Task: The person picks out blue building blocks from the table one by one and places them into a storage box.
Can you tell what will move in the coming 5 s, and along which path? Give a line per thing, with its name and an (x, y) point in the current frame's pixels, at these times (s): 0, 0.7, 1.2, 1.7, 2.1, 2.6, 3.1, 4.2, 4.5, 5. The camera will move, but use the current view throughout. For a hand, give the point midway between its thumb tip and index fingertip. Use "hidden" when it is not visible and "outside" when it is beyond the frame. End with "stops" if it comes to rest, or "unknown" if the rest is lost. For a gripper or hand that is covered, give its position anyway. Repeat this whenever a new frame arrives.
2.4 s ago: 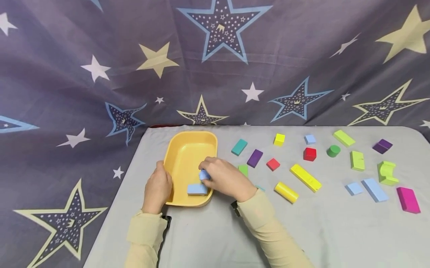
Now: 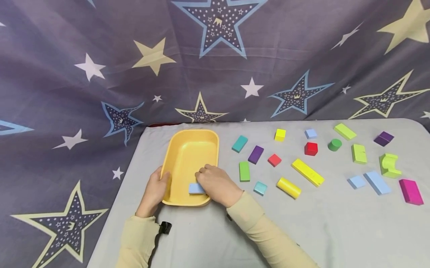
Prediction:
right hand: (197, 179) (195, 177) (206, 164) (226, 161) (230, 159) (241, 152) (250, 147) (266, 139) (271, 138) (278, 136)

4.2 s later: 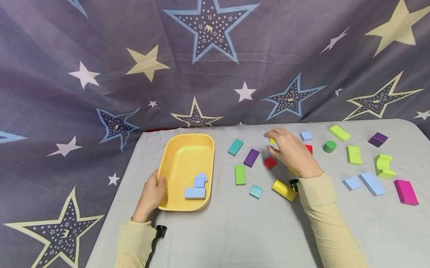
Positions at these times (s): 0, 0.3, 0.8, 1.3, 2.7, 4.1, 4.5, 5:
right hand: (260, 142) (266, 141) (272, 139) (277, 135) (292, 137) (299, 137) stops

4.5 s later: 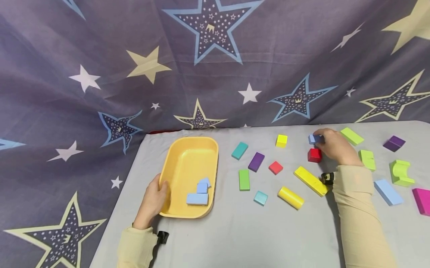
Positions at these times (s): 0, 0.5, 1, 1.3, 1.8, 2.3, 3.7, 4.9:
small light blue block: (314, 139) (313, 140) (313, 139) (313, 138) (314, 137) (317, 132) (310, 132) (292, 131)
right hand: (310, 140) (310, 140) (310, 140) (311, 139) (313, 137) (313, 134) (306, 133) (290, 130)

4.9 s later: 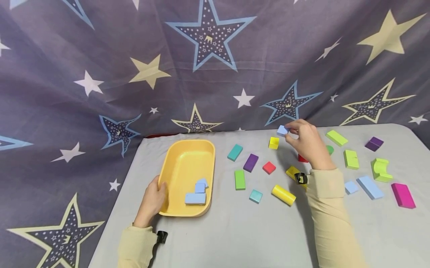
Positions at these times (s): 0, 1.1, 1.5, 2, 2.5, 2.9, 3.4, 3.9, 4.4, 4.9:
small light blue block: (283, 131) (271, 133) (262, 133) (253, 139) (248, 140) (239, 141) (231, 144) (229, 147) (221, 151) (217, 153)
right hand: (281, 132) (268, 134) (259, 133) (251, 138) (244, 140) (236, 142) (227, 145) (224, 147) (218, 150) (214, 153)

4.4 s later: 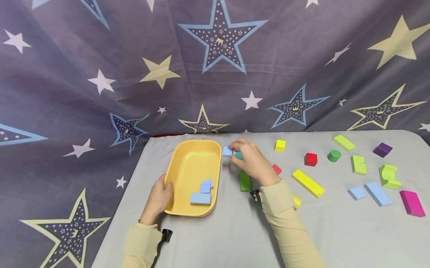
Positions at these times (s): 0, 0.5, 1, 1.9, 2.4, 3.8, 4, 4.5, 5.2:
small light blue block: (228, 152) (224, 154) (220, 158) (213, 164) (209, 168) (205, 178) stops
right hand: (225, 151) (221, 154) (215, 157) (209, 162) (206, 166) (201, 177) stops

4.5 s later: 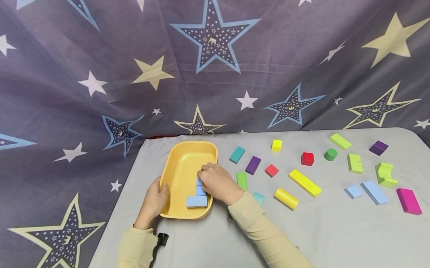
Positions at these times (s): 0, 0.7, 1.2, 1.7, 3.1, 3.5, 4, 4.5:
right hand: (198, 180) (197, 180) (194, 177) (194, 176) (213, 176) (222, 176) (228, 176) (238, 176)

